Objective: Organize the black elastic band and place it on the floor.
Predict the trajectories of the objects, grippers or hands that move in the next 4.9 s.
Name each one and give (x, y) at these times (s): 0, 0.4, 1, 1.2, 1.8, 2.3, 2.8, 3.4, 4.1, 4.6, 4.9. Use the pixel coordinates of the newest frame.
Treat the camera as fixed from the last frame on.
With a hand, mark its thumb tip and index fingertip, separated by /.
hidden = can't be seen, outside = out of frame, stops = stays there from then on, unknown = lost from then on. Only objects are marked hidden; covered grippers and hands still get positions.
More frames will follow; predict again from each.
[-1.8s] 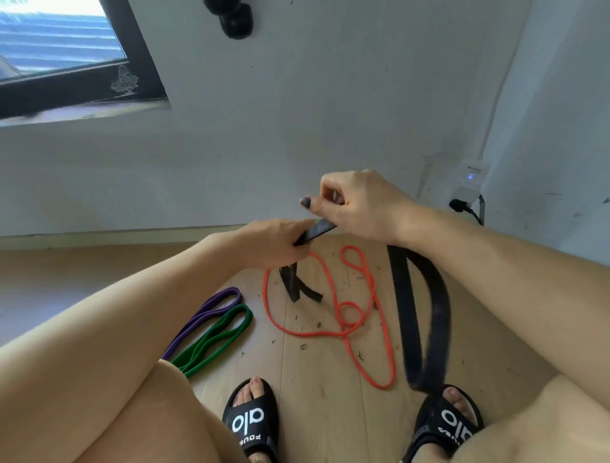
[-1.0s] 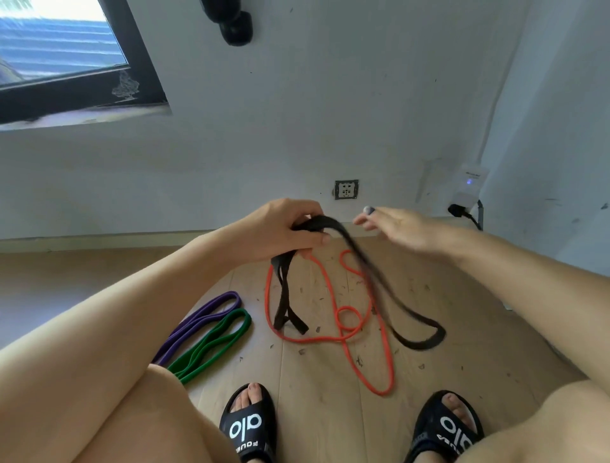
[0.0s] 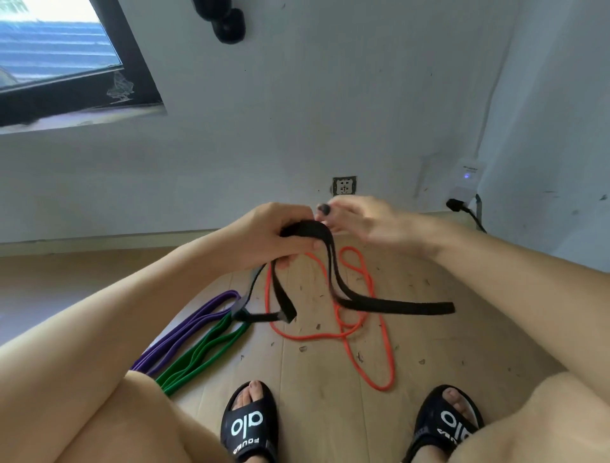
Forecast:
black elastic band: (315, 230) (305, 229) (316, 235) (319, 229) (313, 220) (308, 258) (298, 259) (306, 231) (296, 231) stops
left hand: (317, 240)/(313, 241) (302, 252)/(288, 253) (313, 248)/(306, 250) (318, 251)/(309, 252) (322, 244)/(322, 249) (345, 240)/(340, 229) (335, 237)/(333, 224) (326, 247)/(320, 237) (314, 244)/(297, 240) (317, 247)/(308, 246) (319, 246)/(313, 227)
right hand: (313, 208)/(314, 228) (311, 219)/(328, 221) (326, 254)/(327, 252) (326, 248)/(328, 245) (301, 200)/(308, 201) (289, 177)/(303, 176) (313, 149)/(322, 149) (348, 158)/(357, 156) (346, 181)/(350, 185) (330, 191)/(326, 170) (289, 214)/(293, 218)

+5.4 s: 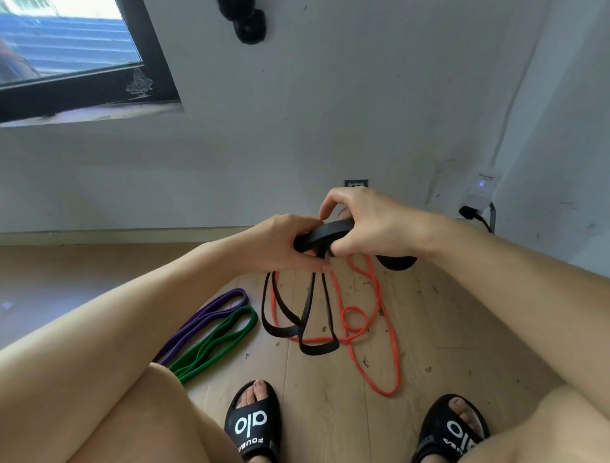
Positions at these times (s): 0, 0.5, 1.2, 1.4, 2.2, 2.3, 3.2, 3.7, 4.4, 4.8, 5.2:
black elastic band: (316, 241) (312, 236) (313, 235) (307, 236) (172, 300) (169, 323) (207, 410) (206, 414) (207, 406) stops
left hand: (330, 265)/(320, 252) (330, 263)/(330, 256) (329, 264)/(326, 254) (326, 258)/(324, 257) (171, 335)/(175, 331) (153, 371)/(161, 357) outside outside outside outside outside/(152, 460)
right hand: (331, 252)/(320, 223) (327, 237)/(330, 222) (332, 217)/(339, 211) (330, 213)/(336, 206) (233, 254)/(234, 250) (226, 280)/(227, 280) (241, 359)/(250, 353) (245, 349)/(244, 354) (252, 357)/(248, 348) (251, 351)/(246, 344) (249, 359)/(237, 350)

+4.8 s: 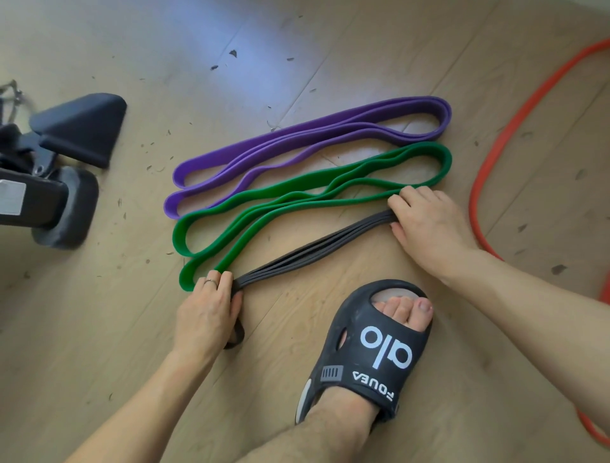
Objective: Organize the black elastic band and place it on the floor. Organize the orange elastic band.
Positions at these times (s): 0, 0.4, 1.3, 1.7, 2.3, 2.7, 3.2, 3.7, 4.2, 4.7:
black elastic band: (315, 250) (315, 250) (346, 255) hidden hidden hidden hidden hidden hidden hidden
orange elastic band: (481, 177) (481, 177) outside outside hidden hidden hidden hidden hidden hidden
left hand: (237, 298)/(224, 293) (257, 309)/(243, 275) (437, 254)/(445, 225) outside unknown
right hand: (403, 226)/(402, 212) (396, 237)/(386, 214) (503, 279)/(496, 274) outside unknown

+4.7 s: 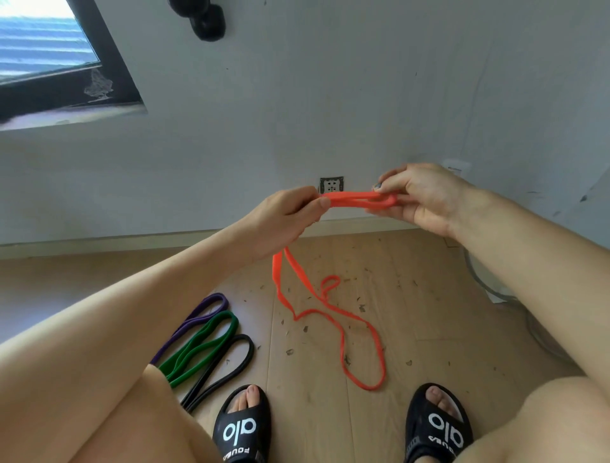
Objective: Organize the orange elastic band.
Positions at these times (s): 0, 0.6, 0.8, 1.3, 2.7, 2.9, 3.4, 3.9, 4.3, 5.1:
orange elastic band: (289, 258) (281, 270) (278, 247) (287, 267) (277, 259) (272, 263) (273, 259) (265, 270) (262, 270) (255, 267)
left hand: (327, 199)/(314, 223) (324, 207)/(303, 236) (298, 192)/(299, 224) (321, 195)/(320, 225) (309, 211)/(312, 237) (301, 216)/(312, 230) (299, 216)/(300, 211) (309, 216)/(307, 202) (300, 225)/(306, 225) (305, 211)/(304, 224)
right hand: (376, 196)/(379, 183) (311, 181)/(319, 189) (341, 139)/(355, 146) (311, 170)/(304, 188) (396, 156)/(403, 160) (400, 156)/(406, 162) (404, 161)/(410, 167) (406, 167)/(409, 172) (396, 162)/(402, 168) (394, 162)/(401, 172)

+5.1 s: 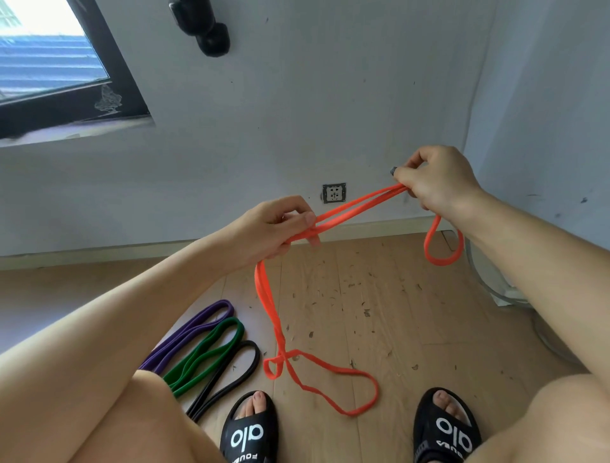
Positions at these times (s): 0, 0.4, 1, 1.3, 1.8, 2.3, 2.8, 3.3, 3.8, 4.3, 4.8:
orange elastic band: (262, 272) (270, 267) (280, 265) (295, 260) (270, 266) (272, 258) (313, 229) stops
left hand: (310, 217)/(309, 230) (303, 226)/(305, 227) (315, 232)/(313, 229) (311, 236)/(315, 236) (310, 220)/(314, 242) (304, 228)/(301, 246) (320, 231)/(312, 247) (310, 233)/(302, 253) (309, 225)/(298, 246) (310, 236)/(298, 258) (303, 234)/(292, 251)
right hand: (394, 169)/(402, 178) (391, 173)/(398, 180) (302, 193)/(305, 232) (302, 220)/(304, 224) (325, 198)/(335, 215) (347, 194)/(357, 207) (318, 219)/(331, 238) (318, 217)/(333, 242) (320, 213)/(324, 233) (325, 217)/(348, 240) (334, 218)/(356, 237)

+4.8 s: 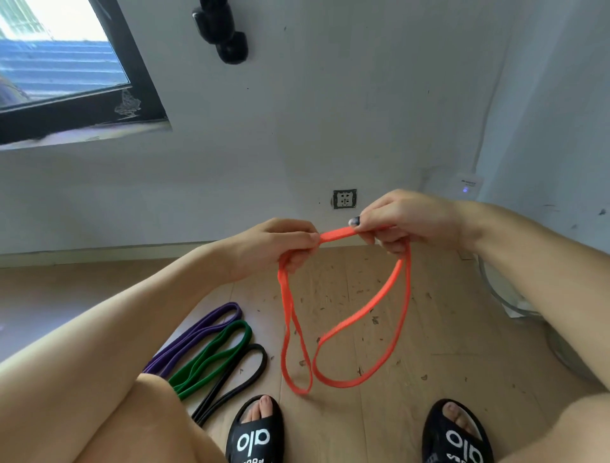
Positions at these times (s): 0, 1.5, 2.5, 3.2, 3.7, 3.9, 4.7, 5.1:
left hand: (319, 239)/(307, 256) (308, 238)/(308, 232) (331, 236)/(332, 245) (331, 233)/(315, 258) (330, 236)/(312, 255) (325, 240)/(308, 264) (310, 244)/(301, 242) (309, 237)/(307, 248)
right hand: (349, 224)/(372, 243) (350, 216)/(375, 233) (330, 234)/(338, 248) (334, 227)/(348, 252) (341, 237)/(348, 254) (354, 234)/(368, 249) (355, 226)/(357, 241) (359, 227)/(363, 241)

